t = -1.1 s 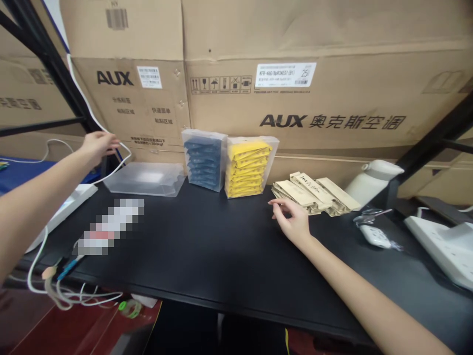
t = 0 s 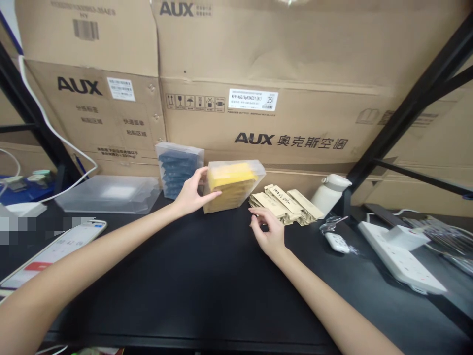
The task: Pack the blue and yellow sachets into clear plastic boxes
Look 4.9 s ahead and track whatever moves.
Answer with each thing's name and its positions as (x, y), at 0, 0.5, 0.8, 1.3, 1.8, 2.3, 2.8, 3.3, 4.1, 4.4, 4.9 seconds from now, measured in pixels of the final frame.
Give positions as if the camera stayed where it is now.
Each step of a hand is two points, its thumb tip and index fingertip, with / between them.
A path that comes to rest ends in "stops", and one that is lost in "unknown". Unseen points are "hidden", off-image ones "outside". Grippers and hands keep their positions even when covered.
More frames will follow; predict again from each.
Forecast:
clear plastic box for yellow sachets: (233, 185) (203, 235) (220, 213) (215, 224) (210, 221) (212, 224) (224, 238) (230, 244) (204, 196) (204, 196) (202, 200)
bunch of yellow sachets: hidden hidden hidden (234, 221) (229, 217) (229, 221) (228, 228) (234, 231) (249, 201) (233, 223) (228, 218)
bunch of yellow sachets: hidden hidden hidden (211, 226) (208, 224) (209, 226) (211, 235) (213, 241) (193, 205) stops
bunch of yellow sachets: hidden hidden hidden (183, 224) (180, 222) (181, 225) (183, 230) (187, 236) (168, 209) stops
left hand: (219, 193)/(212, 168) (213, 243)/(244, 246) (191, 215)/(179, 185) (189, 219)/(192, 211) (187, 213)/(192, 208) (188, 216)/(191, 209) (191, 227)/(194, 214) (198, 241)/(198, 221) (169, 201)/(176, 197) stops
right hand: (255, 217)/(251, 212) (236, 244)/(253, 215) (242, 230)/(254, 207) (257, 212)/(244, 208) (256, 211)/(248, 217) (250, 216)/(250, 220) (230, 247)/(229, 217) (227, 243)/(232, 221) (266, 208)/(267, 197) (238, 232)/(236, 211) (248, 240)/(242, 215)

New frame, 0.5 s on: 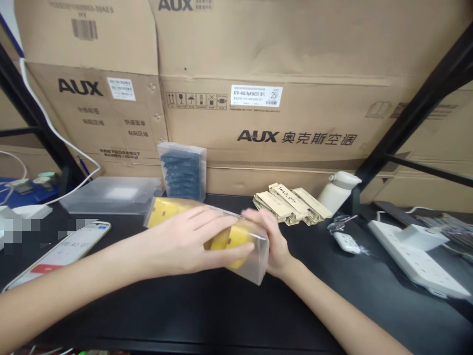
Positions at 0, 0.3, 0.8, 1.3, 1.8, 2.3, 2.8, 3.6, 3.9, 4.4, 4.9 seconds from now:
clear plastic box for yellow sachets: (207, 237) (224, 214) (219, 224) (214, 221) (216, 224) (228, 239) (235, 246) (207, 196) (207, 196) (206, 200) (209, 201)
bunch of yellow sachets: hidden hidden (242, 225) (237, 221) (237, 225) (238, 235) (242, 238) (269, 206) (244, 228) (239, 223) (247, 196)
bunch of yellow sachets: hidden hidden (215, 227) (212, 225) (213, 227) (215, 236) (218, 243) (196, 206) stops
bunch of yellow sachets: hidden hidden (187, 225) (183, 223) (184, 226) (187, 231) (191, 238) (171, 210) stops
left hand: (217, 246)/(250, 249) (195, 216)/(181, 186) (192, 220)/(195, 212) (190, 214)/(195, 209) (191, 217)/(194, 209) (195, 228)/(197, 215) (202, 243)/(202, 221) (171, 202)/(178, 197) (170, 201)/(178, 197) (172, 202)/(178, 198) (173, 201)/(182, 199)
right hand: (242, 246)/(259, 216) (247, 232)/(260, 208) (263, 212)/(249, 208) (261, 211)/(253, 217) (255, 216)/(255, 220) (235, 249)/(233, 218) (232, 245)/(236, 222) (272, 208)/(273, 197) (243, 232)/(240, 211) (253, 241)/(247, 215) (251, 216)/(251, 198)

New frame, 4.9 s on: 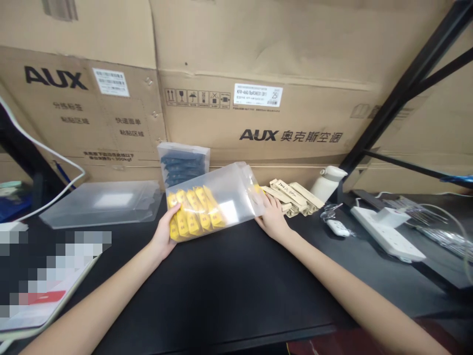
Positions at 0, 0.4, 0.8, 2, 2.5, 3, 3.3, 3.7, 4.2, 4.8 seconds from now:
clear plastic box for yellow sachets: (215, 202) (215, 204) (217, 212) (258, 253) (259, 256) (236, 217) (224, 199) (203, 174) (206, 178) (211, 184)
bunch of yellow sachets: (256, 195) (246, 206) stops
bunch of yellow sachets: (205, 209) (203, 212) (208, 219) (234, 256) (229, 256) (255, 226) (248, 204) (276, 178) (231, 240) (232, 228)
bunch of yellow sachets: (180, 216) (180, 216) (187, 219) (212, 249) (213, 252) (188, 220) (182, 215) (176, 210) (178, 212) (181, 215)
left hand: (181, 206)/(189, 203) (183, 206)/(191, 202) (190, 208)/(195, 204) (218, 237)/(220, 228) (223, 244)/(223, 229) (186, 208)/(194, 208) (175, 203)/(185, 199) (164, 199)/(175, 194) (165, 201)/(175, 196) (170, 202)/(180, 197)
right hand: (256, 213)/(254, 196) (270, 207)/(267, 202) (259, 213)/(256, 213) (241, 272)/(232, 220) (227, 260)/(228, 225) (255, 209)/(255, 204) (255, 189)/(258, 179) (274, 176)/(280, 167) (226, 226)/(234, 197) (242, 242)/(230, 214)

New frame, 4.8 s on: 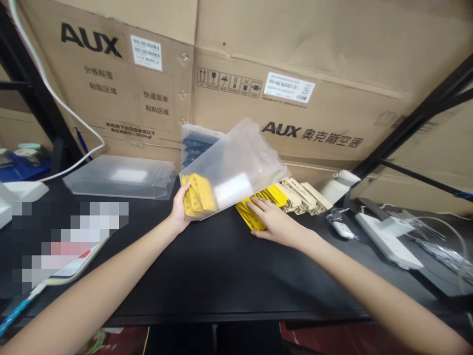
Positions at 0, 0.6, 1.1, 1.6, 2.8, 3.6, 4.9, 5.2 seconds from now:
clear plastic box for yellow sachets: (231, 171) (231, 170) (237, 179) (234, 181) (279, 251) (250, 197) (214, 158) (215, 158)
bunch of yellow sachets: (253, 213) (253, 200) (254, 191) stops
bunch of yellow sachets: (199, 196) (197, 195) (202, 196) (201, 194) (257, 235) hidden (250, 225) (236, 200)
left hand: (191, 182)/(199, 179) (190, 182)/(199, 181) (195, 184)/(203, 182) (196, 182)/(202, 181) (245, 234)/(246, 216) (206, 180)/(210, 180) (167, 169)/(185, 173) (165, 169)/(184, 171)
right hand: (254, 230)/(245, 202) (247, 195)/(248, 188) (279, 206)/(274, 197) (294, 205)/(285, 191) (235, 259)/(234, 223) unknown

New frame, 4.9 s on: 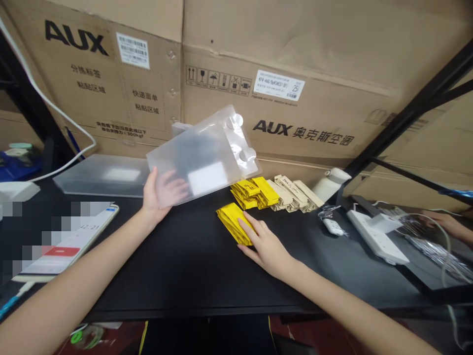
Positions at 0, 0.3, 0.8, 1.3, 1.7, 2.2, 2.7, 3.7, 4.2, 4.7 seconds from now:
clear plastic box for yellow sachets: (201, 159) (201, 159) (204, 161) (223, 194) (234, 202) (117, 163) (128, 168) stops
clear plastic box of blue sachets: (191, 150) (191, 150) (191, 150) (191, 150) (191, 150) (191, 150) (191, 150) (191, 176) (213, 191) (237, 207)
bunch of yellow sachets: (236, 224) (224, 199) (232, 191) (233, 188) (234, 186) stops
left hand: (157, 169)/(176, 172) (155, 169)/(174, 171) (159, 169)/(177, 172) (184, 181)/(197, 186) (192, 198)/(200, 184) (35, 153)/(53, 159) unknown
right hand: (242, 244)/(237, 221) (221, 215)/(224, 196) (224, 200)/(225, 185) (271, 209)/(262, 194) (262, 210)/(257, 212) (256, 221)/(251, 213) (254, 226)/(249, 217) (257, 225)/(255, 212) unknown

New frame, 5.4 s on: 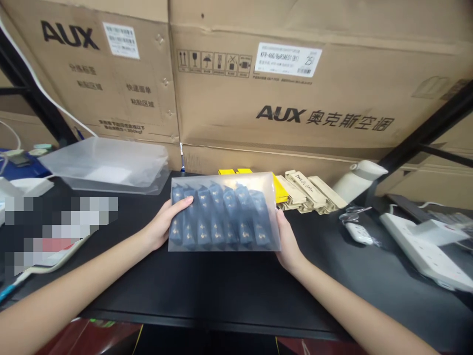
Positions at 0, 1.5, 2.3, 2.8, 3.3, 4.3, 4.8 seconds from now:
clear plastic box of blue sachets: (224, 212) (213, 209) (220, 215) (227, 229) (237, 236) (236, 233) (235, 224)
bunch of blue sachets: (253, 217) (245, 215) (249, 223) (255, 239) (258, 243) (259, 241) (278, 227)
left hand: (194, 198)/(196, 202) (186, 191)/(186, 198) (190, 197)/(192, 200) (197, 207)/(198, 201) (206, 221)/(199, 207) (206, 212)/(204, 206) (198, 204)/(198, 203)
right hand: (278, 206)/(258, 205) (271, 203)/(263, 204) (270, 208)/(264, 205) (251, 230)/(248, 207) (239, 245)/(249, 212) (242, 235)/(245, 210) (272, 213)/(268, 199)

